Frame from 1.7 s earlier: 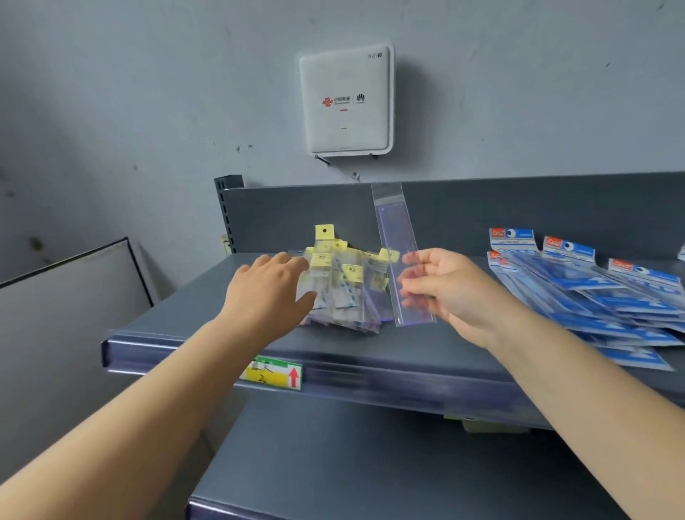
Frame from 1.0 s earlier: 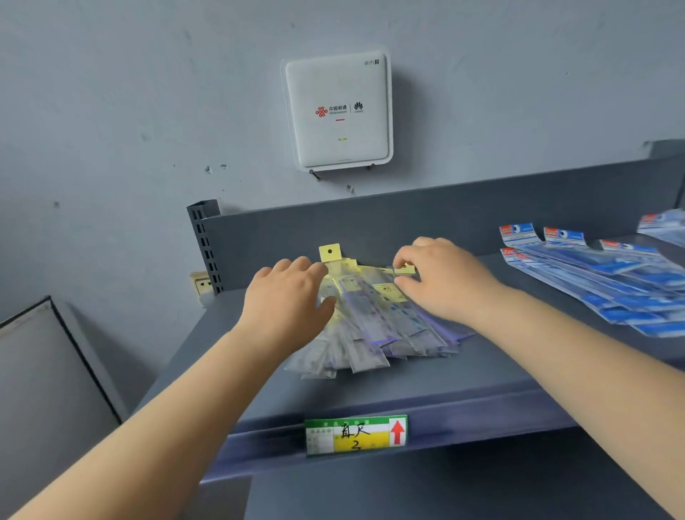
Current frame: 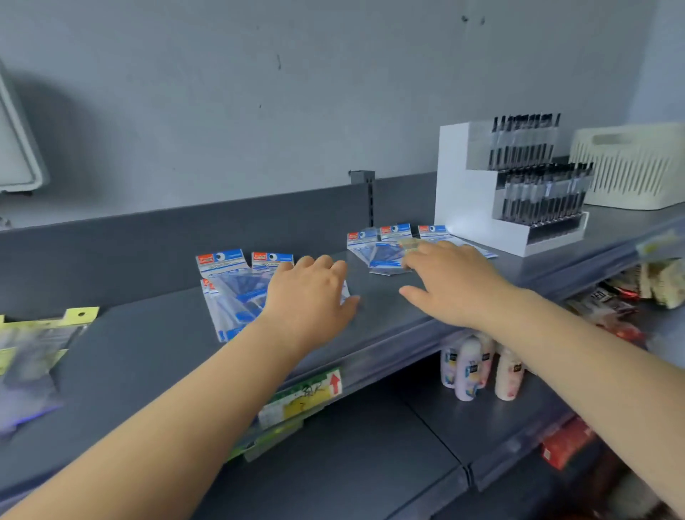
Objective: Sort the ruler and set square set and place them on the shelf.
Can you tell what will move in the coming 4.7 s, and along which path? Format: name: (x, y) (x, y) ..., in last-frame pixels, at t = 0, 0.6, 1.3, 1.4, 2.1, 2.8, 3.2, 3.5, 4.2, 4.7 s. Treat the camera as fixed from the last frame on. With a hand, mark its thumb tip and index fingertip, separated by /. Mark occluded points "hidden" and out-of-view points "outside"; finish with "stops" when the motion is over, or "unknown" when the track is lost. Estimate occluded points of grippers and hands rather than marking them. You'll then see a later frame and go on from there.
blue set square pack: (449, 240) (449, 240) (461, 252) (462, 250) (463, 211) (348, 210) (256, 282) stops
clear ruler with yellow label: (425, 262) (425, 262) (425, 262) (423, 258) (426, 260) (278, 225) (179, 253) (110, 292) outside outside
left hand: (360, 289)/(344, 267) (432, 262)/(414, 253) (426, 261)/(411, 250) (432, 263)/(408, 255) (424, 273)/(414, 272) (279, 246)/(270, 254) (191, 272)/(169, 280) (125, 322)/(94, 325) outside (58, 313)/(54, 272)
right hand: (393, 280)/(398, 260) (467, 253)/(467, 245) (468, 265)/(469, 229) (473, 259)/(476, 227) (483, 234)/(484, 224) (357, 239)/(361, 225) (282, 249)/(308, 227) (215, 296)/(212, 277) outside (107, 315)/(129, 291)

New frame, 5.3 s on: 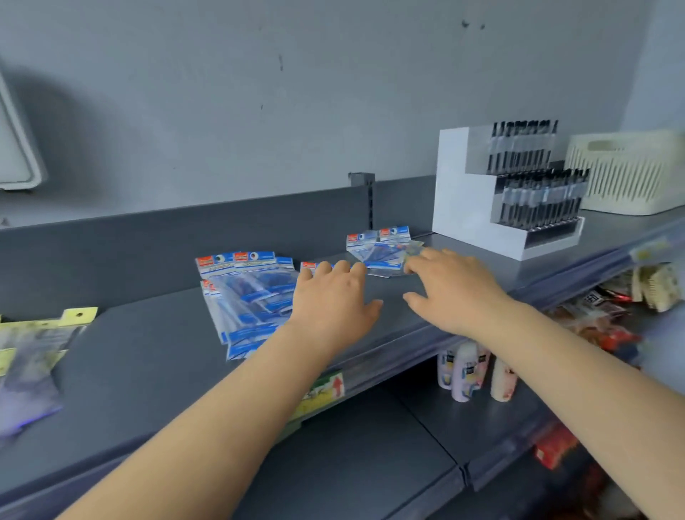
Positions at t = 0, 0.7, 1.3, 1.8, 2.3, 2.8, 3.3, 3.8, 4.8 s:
blue set square pack: (383, 255) (383, 255) (380, 258) (340, 235) (267, 281) stops
clear ruler in plastic sleeve: hidden (427, 261) (452, 256) (430, 230) (287, 241) (99, 295) outside outside hidden
left hand: (381, 294)/(359, 269) (404, 252)/(385, 244) (389, 267)/(373, 259) (339, 240)/(348, 232) (203, 263)/(181, 235) outside outside outside (333, 298)/(322, 275)
right hand: (399, 285)/(401, 263) (413, 261)/(420, 247) (446, 262)/(461, 258) (433, 238)/(428, 232) (287, 251)/(285, 239) (98, 311)/(99, 283) outside outside (375, 298)/(379, 275)

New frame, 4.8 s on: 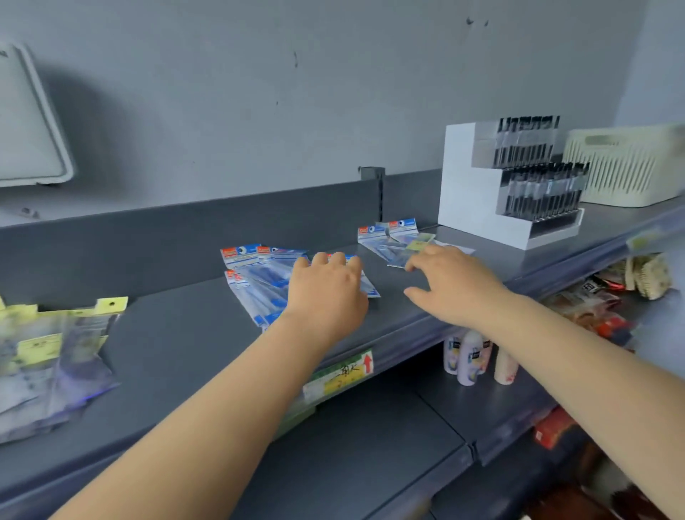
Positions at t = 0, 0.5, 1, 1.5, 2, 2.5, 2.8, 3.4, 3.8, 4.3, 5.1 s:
clear ruler with yellow label: (414, 248) (414, 248) (414, 248) (401, 241) (397, 200) (296, 200) (148, 258) outside outside outside hidden
purple-tinted ruler in clear sleeve: (449, 248) (449, 248) (449, 248) (440, 235) (458, 195) (361, 201) (221, 243) (23, 301) outside outside hidden
left hand: (361, 283)/(349, 263) (428, 241)/(416, 226) (418, 246)/(404, 237) (391, 247)/(387, 246) (398, 223)/(402, 212) (305, 245)/(310, 225) (158, 313)/(160, 285) outside outside outside (362, 280)/(346, 256)
right hand: (400, 283)/(401, 262) (454, 245)/(453, 238) (442, 249)/(442, 239) (450, 236)/(443, 235) (459, 207)/(456, 195) (363, 222)/(360, 202) (228, 272)/(216, 247) (7, 336)/(6, 287) outside outside/(25, 259) (399, 277)/(397, 257)

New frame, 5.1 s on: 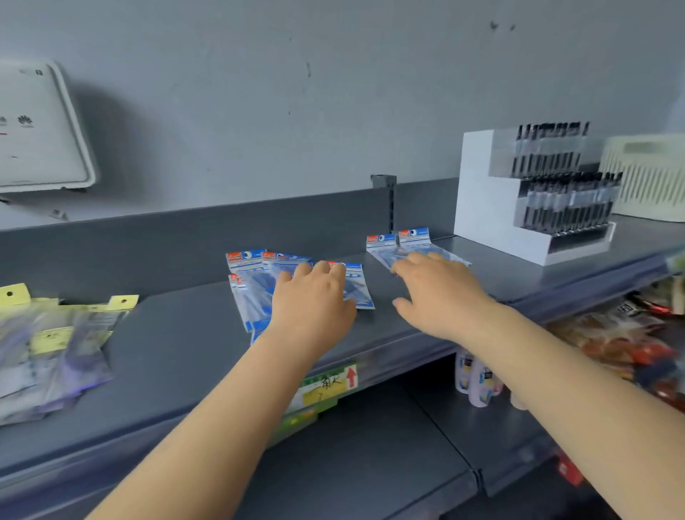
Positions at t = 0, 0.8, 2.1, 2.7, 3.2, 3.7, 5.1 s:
clear ruler in plastic sleeve: hidden hidden (485, 217) (496, 224) (426, 223) (289, 244) outside
blue set square pack: (424, 244) (424, 244) (457, 262) (441, 250) (323, 226) (285, 283) (285, 283)
left hand: (351, 291)/(339, 265) (431, 260)/(411, 247) (482, 267)/(458, 261) (464, 270)/(449, 253) (355, 252)/(342, 234) (224, 281)/(216, 254) outside
right hand: (390, 290)/(392, 269) (440, 259)/(439, 241) (493, 238)/(491, 232) (502, 246)/(499, 239) (429, 251)/(430, 241) (289, 272)/(282, 263) outside/(13, 290)

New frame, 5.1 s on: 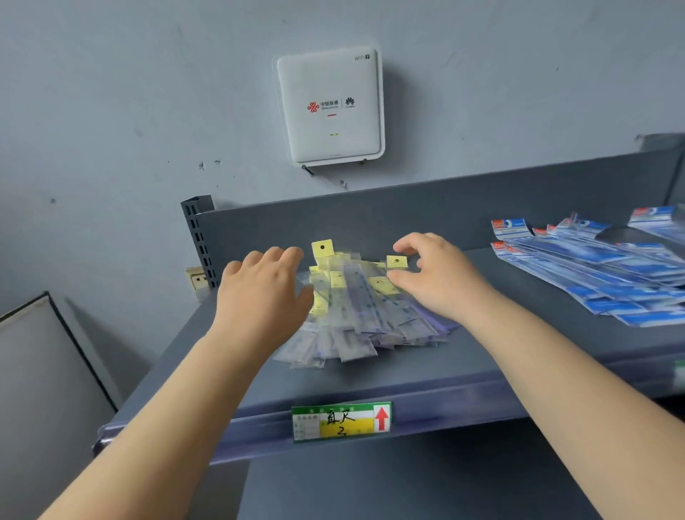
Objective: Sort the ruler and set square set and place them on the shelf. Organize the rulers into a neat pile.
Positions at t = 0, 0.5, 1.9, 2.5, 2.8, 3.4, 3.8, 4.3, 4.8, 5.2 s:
blue set square pack: outside outside outside (682, 239) (670, 245) (666, 196) (596, 237) (596, 237) (596, 237) hidden
clear ruler with blue markings: outside outside outside outside outside outside outside (544, 241) (434, 253) (381, 251)
left hand: (313, 274)/(301, 240) (550, 266)/(529, 238) outside outside outside/(676, 226) outside (661, 198)/(626, 181) (523, 270)/(493, 238) (419, 285)/(390, 254) (352, 278)/(329, 250)
right hand: (387, 264)/(390, 240) (629, 271)/(617, 249) outside outside outside outside outside (599, 254)/(587, 233) (472, 271)/(462, 249) (397, 264)/(385, 244)

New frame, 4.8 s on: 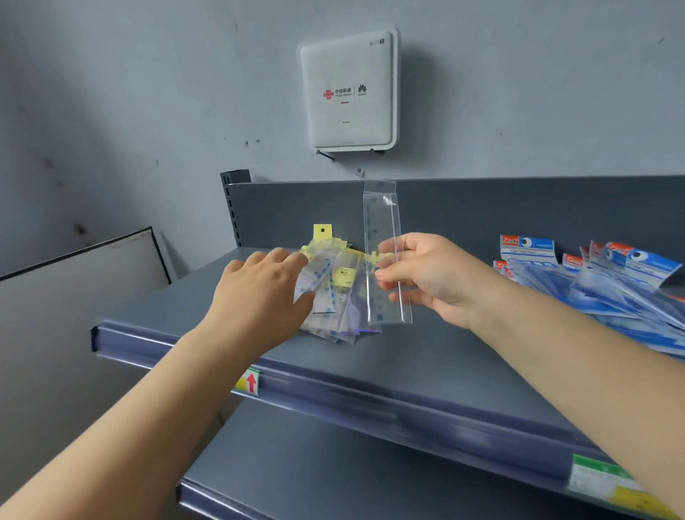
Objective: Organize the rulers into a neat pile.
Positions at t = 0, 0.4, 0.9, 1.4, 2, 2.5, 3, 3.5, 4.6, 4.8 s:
clear ruler with blue markings: (385, 254) (350, 243) (288, 276) (288, 276) (288, 276) (288, 276) (288, 276) (310, 289) (337, 230) (369, 230)
bunch of packaged rulers: (337, 292) (337, 292) (337, 292) (337, 292) (337, 292) (337, 292) (280, 287) (294, 287) (310, 244) (309, 243)
left hand: (319, 277)/(311, 244) (276, 259)/(273, 231) (264, 265)/(273, 251) (269, 273)/(277, 261) (204, 245)/(213, 245) (209, 232)/(224, 249) (238, 240)/(252, 251) (256, 273)/(273, 260) (299, 274)/(286, 225) (299, 269)/(287, 223)
right hand: (376, 277)/(372, 253) (325, 256)/(328, 235) (335, 282)/(363, 263) (292, 290)/(322, 262) (267, 262)/(289, 258) (281, 252)/(288, 266) (277, 254)/(276, 270) (278, 272)/(276, 269) (307, 241)/(313, 230) (342, 243)/(343, 232)

